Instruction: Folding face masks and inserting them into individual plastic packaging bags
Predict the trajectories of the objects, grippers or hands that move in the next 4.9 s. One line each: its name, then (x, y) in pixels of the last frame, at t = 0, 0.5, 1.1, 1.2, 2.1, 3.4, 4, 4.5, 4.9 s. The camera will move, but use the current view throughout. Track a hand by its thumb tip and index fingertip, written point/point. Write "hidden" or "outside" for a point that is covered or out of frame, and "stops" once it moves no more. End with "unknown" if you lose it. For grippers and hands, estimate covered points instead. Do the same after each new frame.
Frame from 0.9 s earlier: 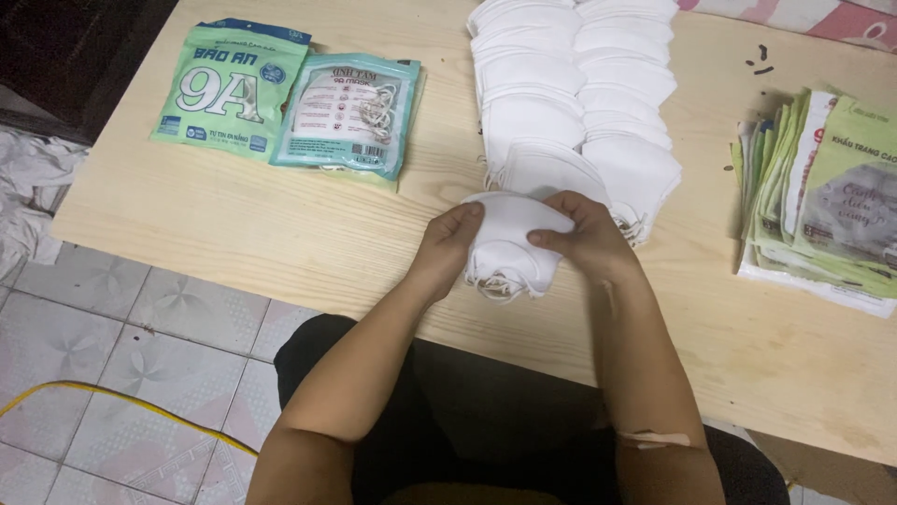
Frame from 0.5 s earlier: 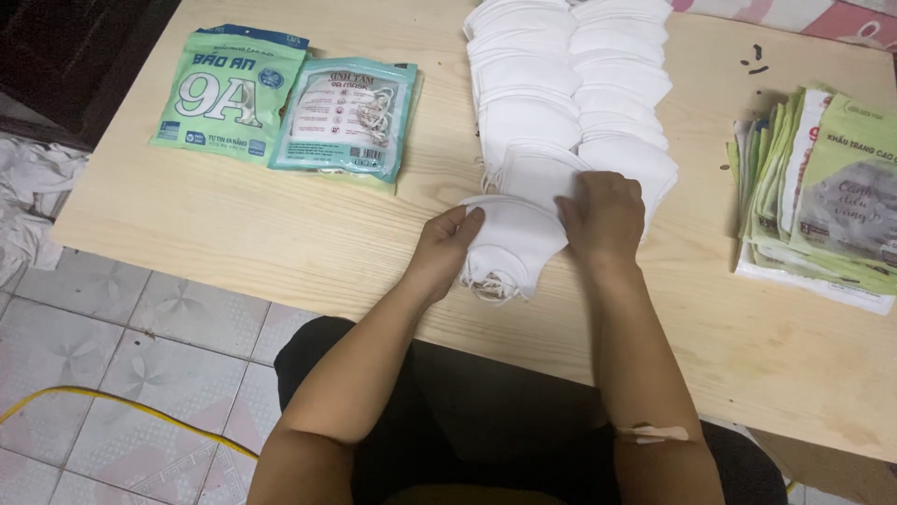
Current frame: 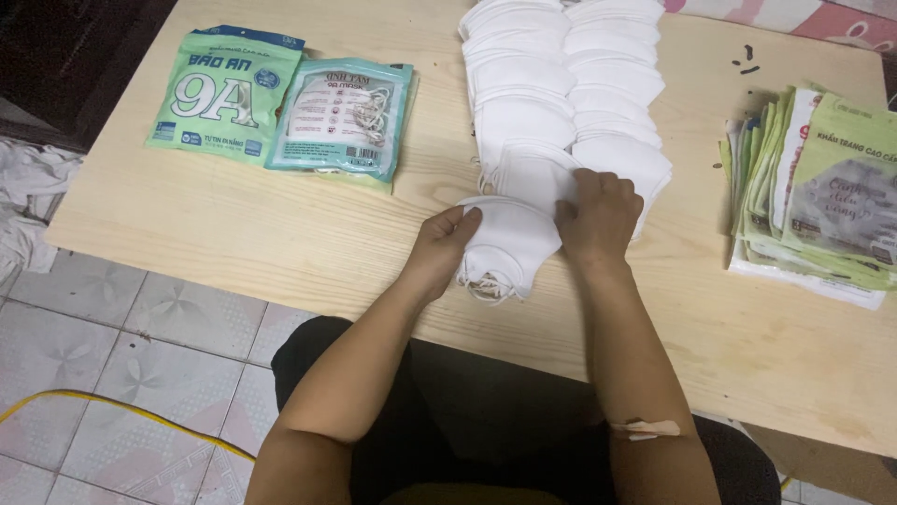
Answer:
white folded face mask: (540, 178) (555, 186) (527, 222) (518, 227) (517, 243) hidden hidden hidden hidden
white folded face mask: hidden hidden (542, 164) (542, 164) (545, 178) (510, 243) (514, 247) (507, 246) hidden
white folded face mask: hidden hidden hidden hidden hidden (544, 173) (539, 178) (576, 157) (520, 226)
left hand: (478, 211)/(488, 212) (476, 209)/(486, 212) (468, 200)/(484, 207) (467, 199)/(486, 205) (483, 211)/(492, 212) (485, 211)/(492, 213) (477, 221)/(485, 188) (482, 234)/(493, 223) (477, 197)/(487, 205)
right hand: (565, 206)/(579, 179) (607, 172)/(603, 168) (566, 199)/(566, 191) (556, 203)/(555, 197) (575, 198)/(601, 158) (527, 223)/(529, 215) (566, 204)/(585, 172) (618, 171)/(636, 173) (550, 214)/(558, 204)

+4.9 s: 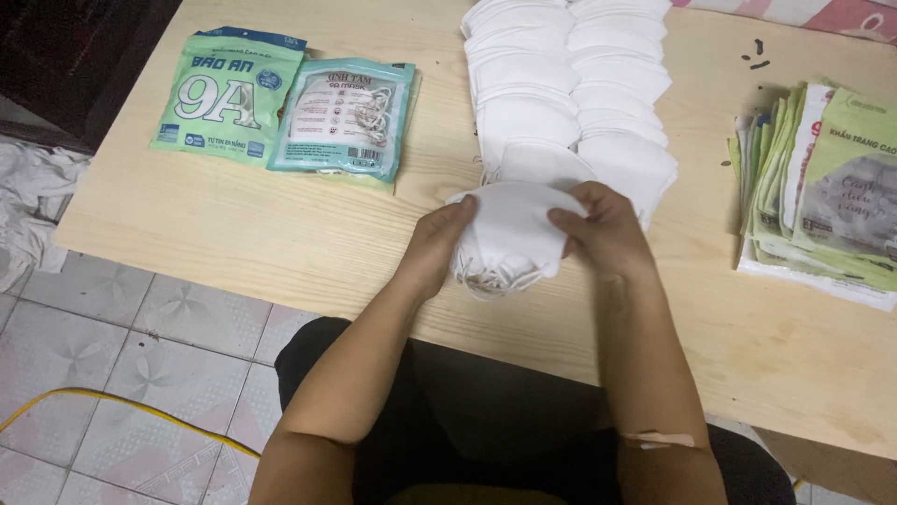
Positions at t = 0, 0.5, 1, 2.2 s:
white folded face mask: (521, 226) (514, 247) (516, 247) (500, 246)
white folded face mask: (544, 166) (544, 166) (539, 179) (555, 205)
left hand: (477, 198)/(488, 205) (485, 217)/(491, 221) (481, 211)/(497, 221) (475, 209)/(487, 217)
right hand: (552, 214)/(560, 203) (566, 199)/(591, 166) (579, 195)/(586, 181) (594, 190)/(610, 178)

